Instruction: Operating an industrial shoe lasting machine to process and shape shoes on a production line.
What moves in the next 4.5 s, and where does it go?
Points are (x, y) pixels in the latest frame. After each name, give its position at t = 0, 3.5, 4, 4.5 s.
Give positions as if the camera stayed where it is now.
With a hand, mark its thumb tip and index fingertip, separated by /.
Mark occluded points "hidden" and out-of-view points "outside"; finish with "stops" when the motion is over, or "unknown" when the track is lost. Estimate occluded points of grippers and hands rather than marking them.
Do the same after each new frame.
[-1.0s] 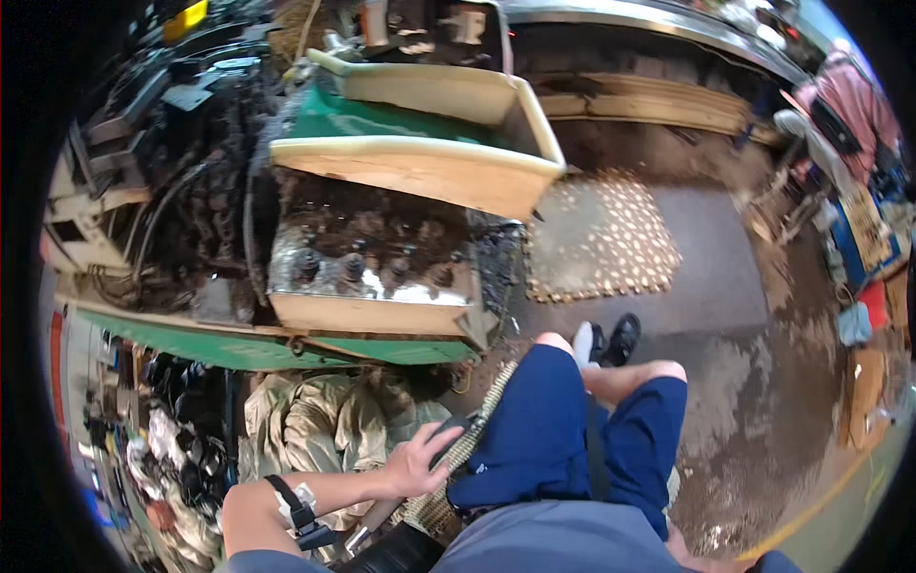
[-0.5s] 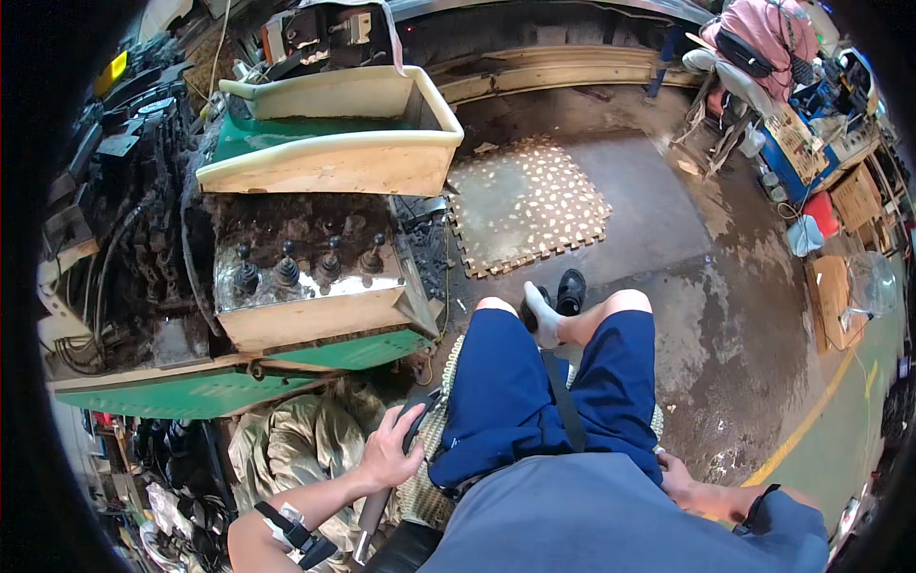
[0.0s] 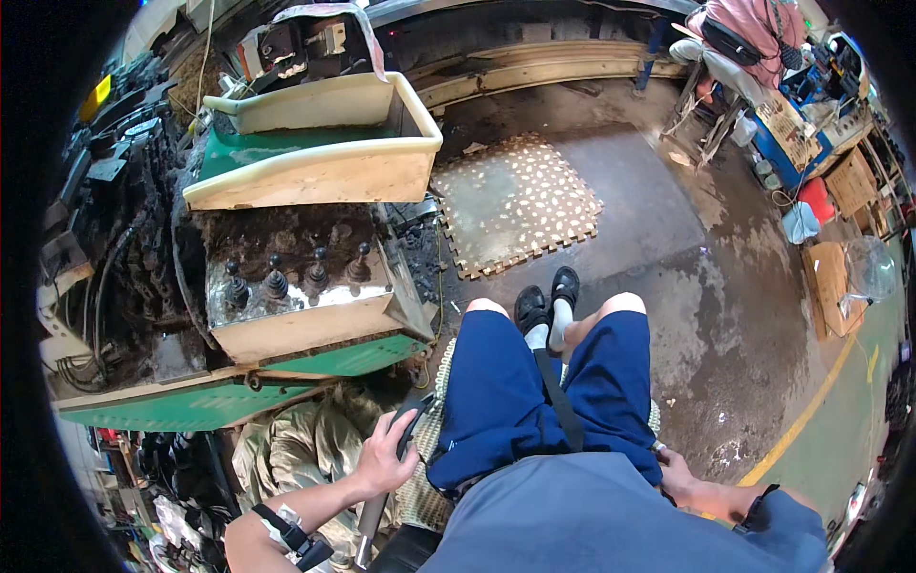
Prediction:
brown leather shoe upper: hidden outside outside (482, 12)
left hand: (415, 449)/(413, 411) outside outside (389, 22)/(367, 17)

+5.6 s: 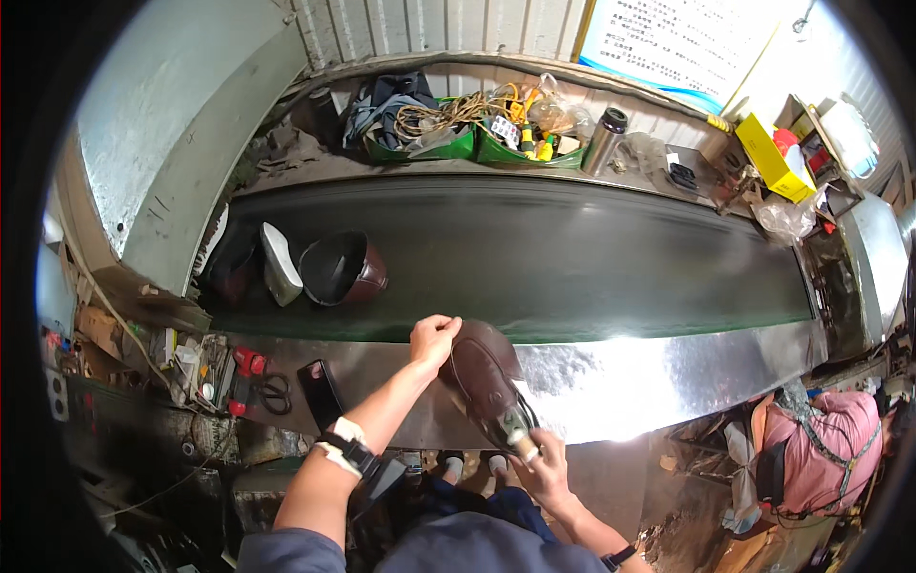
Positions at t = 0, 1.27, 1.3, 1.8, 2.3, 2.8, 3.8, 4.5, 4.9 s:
brown leather shoe upper: (482, 372) (440, 469) (425, 481) outside outside outside outside outside outside
green shoe last with white insole: (514, 425) (499, 521) (491, 531) outside outside outside outside outside outside
left hand: (461, 320)/(458, 325) (377, 438)/(367, 438) (365, 453)/(355, 453) outside outside outside outside outside outside
right hand: (517, 459)/(523, 440) (455, 466)/(449, 447) (443, 475)/(437, 452) outside outside outside/(225, 572) outside/(231, 570) outside outside

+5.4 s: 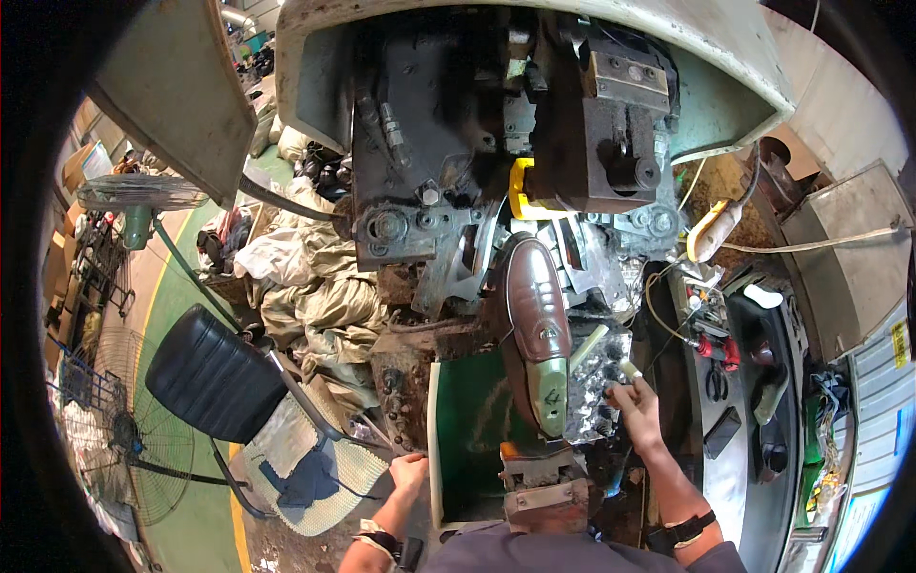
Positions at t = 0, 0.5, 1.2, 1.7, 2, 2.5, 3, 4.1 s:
brown leather shoe upper: (534, 301) (534, 301) (522, 308) (526, 315) (530, 318) (538, 324) (548, 332) (540, 331)
green shoe last with white insole: (548, 393) (548, 393) (541, 366) (544, 371) (547, 374) (552, 381) (558, 389) (551, 382)
left hand: (423, 460)/(419, 454) (414, 433)/(407, 424) (562, 378)/(493, 333) (560, 381)/(493, 337) unknown
right hand: (617, 389)/(624, 370) (603, 386)/(609, 373) (583, 406)/(590, 390) (585, 400)/(593, 395) (585, 400)/(591, 387) (587, 399)/(592, 380) (593, 397)/(598, 389) (523, 393)/(599, 323)

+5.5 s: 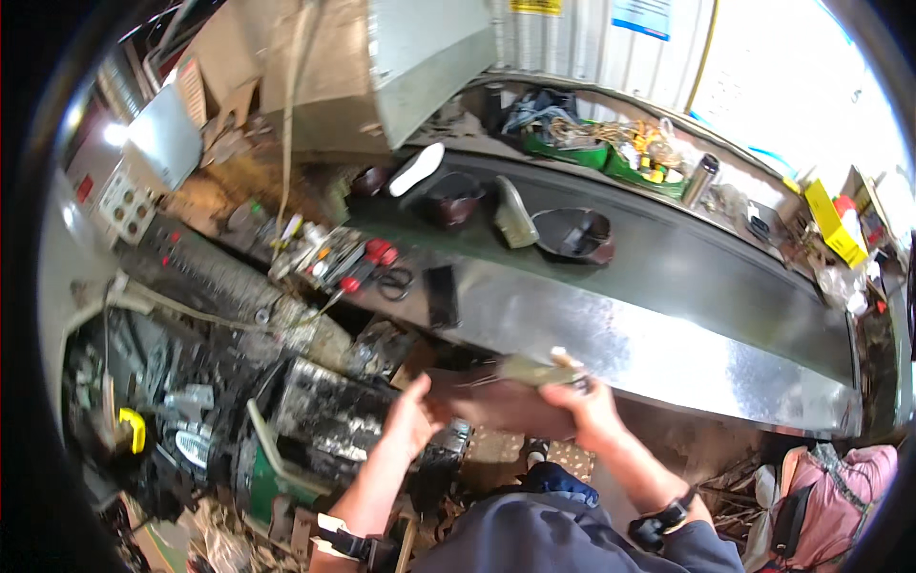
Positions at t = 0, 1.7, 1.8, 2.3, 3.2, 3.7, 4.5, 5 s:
brown leather shoe upper: (494, 401) (776, 315) stops
green shoe last with white insole: (541, 374) (764, 312) stops
brown leather shoe upper: (575, 236) (635, 363) (644, 364) (638, 317) (573, 336) (575, 340) (302, 464) (203, 461)
green shoe last with white insole: (514, 213) (524, 214) (544, 230) (578, 302) (590, 377) (592, 383) (354, 519) (233, 510)
left hand: (425, 379)/(439, 384) (525, 256)/(501, 224) (512, 265)/(516, 234) (591, 388)/(595, 382) (552, 300)/(545, 309) (566, 313)/(545, 313) (241, 416)/(261, 423) (215, 493)/(224, 482)
right hand: (555, 393)/(561, 358) (654, 417)/(647, 403) (658, 412)/(647, 397) (670, 367)/(656, 357) (571, 407)/(602, 373) (572, 421)/(599, 378) (338, 429)/(336, 424) (237, 441)/(236, 431)

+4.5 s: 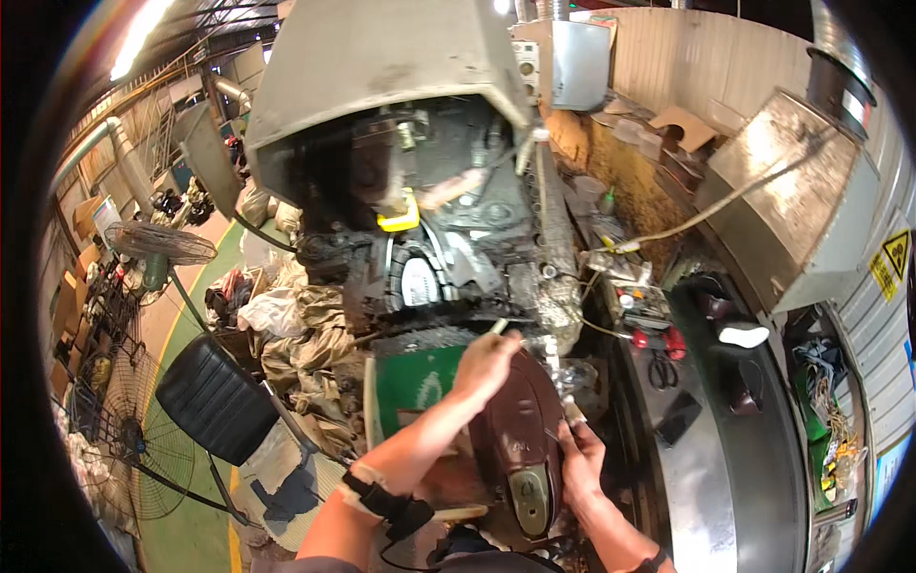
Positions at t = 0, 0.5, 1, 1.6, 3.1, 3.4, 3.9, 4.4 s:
brown leather shoe upper: (517, 415) (410, 300) (420, 283) (423, 294) (418, 286) (421, 288) stops
green shoe last with white insole: (531, 499) (410, 368) (419, 341) (420, 351) (413, 344) (420, 348) (432, 332) (432, 332)
left hand: (516, 335)/(512, 351) (396, 330)/(412, 333) (408, 321)/(424, 323) (413, 330)/(423, 333) (411, 333)/(434, 332) (415, 330)/(441, 329) (388, 339)/(404, 345) (422, 343)/(431, 335)
right hand: (564, 425)/(560, 418) (467, 331)/(471, 322) (465, 318)/(471, 313) (463, 312)/(475, 309) (475, 329)/(448, 333) (478, 334)/(452, 334) (543, 350)/(547, 343) (721, 465)/(724, 469)

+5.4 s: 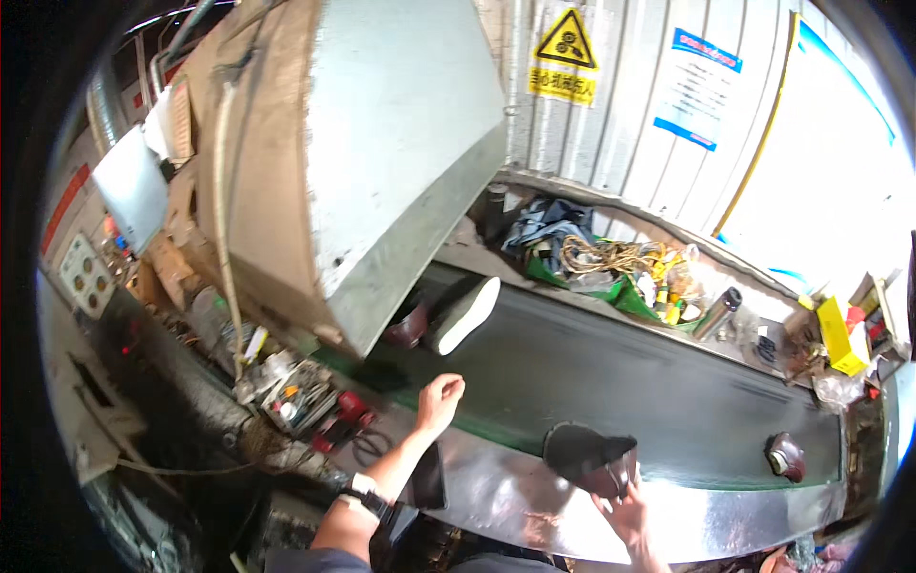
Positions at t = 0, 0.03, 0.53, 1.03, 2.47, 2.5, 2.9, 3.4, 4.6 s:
brown leather shoe upper: (591, 460) (597, 462) (625, 494) (636, 492) (561, 518) (561, 519) (548, 526) outside outside
green shoe last with white insole: (465, 315) (465, 315) (469, 319) (527, 430) (573, 562) (572, 562) (568, 568) outside outside
left hand: (456, 385)/(454, 380) (466, 375)/(460, 368) (461, 360)/(438, 330) (499, 473)/(521, 456) (541, 474)/(523, 468) (550, 479)/(526, 468) (539, 480)/(518, 476) (425, 536)/(411, 532) outside
right hand: (630, 485)/(634, 465) (634, 493)/(636, 475) (649, 524)/(644, 513) (652, 526)/(653, 496) outside/(574, 546) outside/(576, 547) outside/(583, 546) (488, 568)/(483, 539) outside/(230, 566)

